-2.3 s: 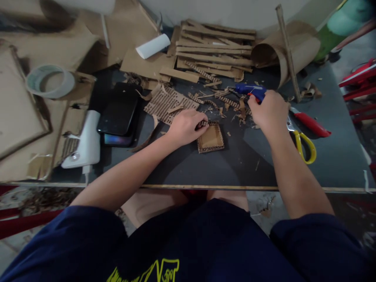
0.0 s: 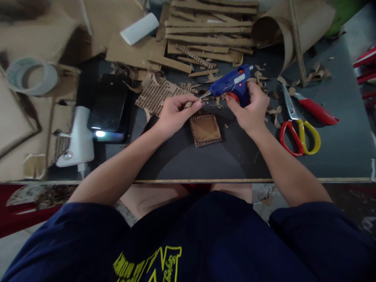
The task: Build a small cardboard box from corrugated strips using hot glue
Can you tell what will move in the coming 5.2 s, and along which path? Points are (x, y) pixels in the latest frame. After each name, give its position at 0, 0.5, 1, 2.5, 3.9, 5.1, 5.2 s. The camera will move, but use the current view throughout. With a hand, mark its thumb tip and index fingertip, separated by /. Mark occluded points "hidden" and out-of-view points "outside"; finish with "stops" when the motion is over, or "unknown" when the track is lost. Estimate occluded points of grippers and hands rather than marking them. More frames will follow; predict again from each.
blue hot glue gun: (233, 82) (233, 82) (233, 82) (252, 72) (312, 46) (268, 65) (264, 66)
short corrugated cardboard strip: (189, 104) (187, 103) (187, 102) (184, 101) (185, 105) (176, 98) (175, 98)
left hand: (203, 104)/(202, 104) (202, 102)/(199, 106) (200, 99)/(197, 105) (200, 105)/(199, 97) (197, 103)/(195, 104) (192, 96)/(188, 97) (190, 93)/(184, 99)
right hand: (224, 97)/(234, 92) (224, 97)/(233, 93) (225, 97)/(233, 93) (239, 87)/(249, 85) (286, 71)/(279, 60) unknown

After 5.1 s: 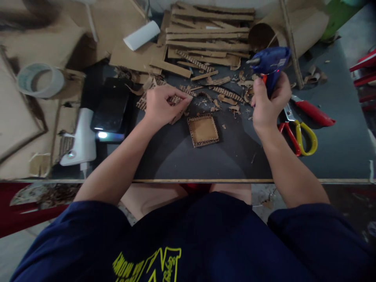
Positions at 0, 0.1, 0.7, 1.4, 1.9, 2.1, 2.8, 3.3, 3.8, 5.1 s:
blue hot glue gun: (263, 68) (260, 70) (236, 87) (224, 96) (225, 97) (224, 98) (222, 99) (221, 99) (220, 101) (238, 99)
short corrugated cardboard strip: (176, 100) (174, 100) (178, 112) (179, 114) (183, 113) stops
left hand: (190, 98)/(187, 99) (189, 95)/(183, 101) (192, 128)/(191, 116) (191, 129)/(195, 117) (196, 132)/(194, 116) stops

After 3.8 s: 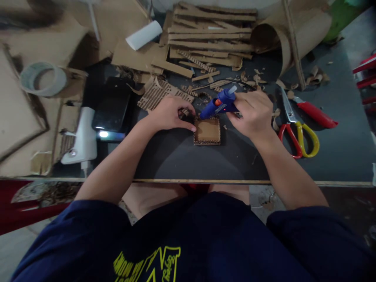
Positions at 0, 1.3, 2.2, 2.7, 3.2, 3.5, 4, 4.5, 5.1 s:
blue hot glue gun: (221, 102) (239, 99) (232, 104) (251, 82) (255, 77) (249, 86) stops
short corrugated cardboard strip: (185, 114) (184, 113) (184, 113) (184, 113) (185, 113) (184, 113) (184, 112) (210, 113) (210, 113)
left hand: (197, 132)/(193, 116) (197, 131)/(193, 116) (198, 132)/(193, 116) (197, 133)/(193, 116) (198, 132)/(193, 116) (199, 132)/(193, 116) (197, 126)/(194, 113) (201, 115)/(209, 104) (199, 111)/(202, 106)
right hand: (230, 108)/(222, 96) (248, 92)/(235, 84) (244, 97)/(230, 86) (243, 94)/(252, 70) (249, 88)/(264, 79) (243, 91)/(256, 85) (238, 95)/(253, 88) (211, 119)/(208, 111) (220, 115)/(221, 116)

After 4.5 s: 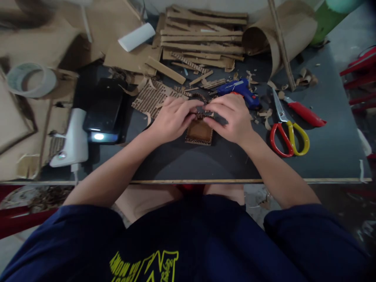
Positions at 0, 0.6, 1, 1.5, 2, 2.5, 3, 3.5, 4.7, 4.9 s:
left hand: (193, 115)/(202, 104) (192, 111)/(195, 106) (194, 113)/(194, 114) (193, 114)/(194, 115) (193, 114)/(194, 115) (192, 114)/(193, 116) (192, 114)/(193, 116) (193, 114)/(193, 115) (194, 116)/(198, 108) (194, 116)/(198, 110)
right hand: (203, 119)/(201, 111) (212, 115)/(214, 117) (213, 118)/(212, 120) (213, 118)/(213, 120) (212, 117)/(211, 119) (211, 116)/(209, 119) (212, 114)/(209, 118) (213, 115)/(210, 117) (209, 116)/(215, 121) (205, 124)/(218, 129)

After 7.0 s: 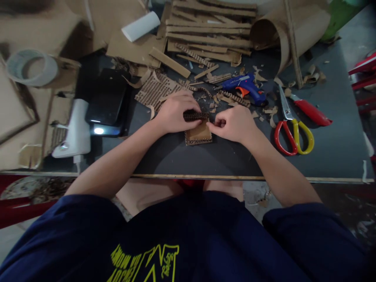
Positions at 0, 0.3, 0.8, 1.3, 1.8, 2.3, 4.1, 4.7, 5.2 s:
blue hot glue gun: (244, 84) (244, 84) (244, 84) (243, 83) (246, 81) (248, 72) (245, 69) (251, 66) (265, 65)
small square cardboard box: (197, 130) (200, 131) (208, 104) (206, 117) (203, 110) (203, 109) (203, 124) stops
short corrugated cardboard strip: (197, 116) (196, 114) (211, 87) (212, 103) (208, 95) (207, 94) (206, 111) stops
left hand: (200, 120)/(199, 115) (202, 117)/(198, 111) (195, 97)/(189, 109) (202, 113)/(181, 119) (196, 105)/(181, 115) (194, 105)/(180, 115) (195, 98)/(189, 100) (194, 103)/(192, 104) (195, 144)/(202, 101)
right hand: (208, 123)/(219, 130) (210, 123)/(218, 130) (223, 104)/(224, 116) (241, 86)/(257, 84) (240, 90)/(248, 91) (238, 88)/(249, 81) (235, 83)/(236, 86) (248, 83)/(234, 97) (235, 86)/(235, 86)

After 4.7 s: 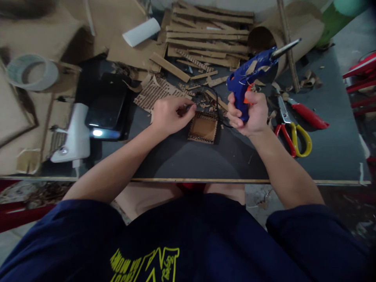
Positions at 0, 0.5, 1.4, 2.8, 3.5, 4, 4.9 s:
blue hot glue gun: (250, 74) (263, 72) (248, 81) (227, 100) (226, 102) (226, 103) (226, 110)
small square cardboard box: (203, 128) (203, 128) (194, 142) (191, 120) stops
left hand: (194, 107)/(192, 108) (195, 147)/(202, 105) (187, 157)/(212, 128) (192, 136)/(203, 104) stops
right hand: (247, 89)/(233, 102) (234, 91)/(235, 90) (238, 93)/(246, 81) (225, 110)/(227, 101) (226, 110)/(226, 101) (223, 109)/(226, 104) (222, 113)/(223, 95)

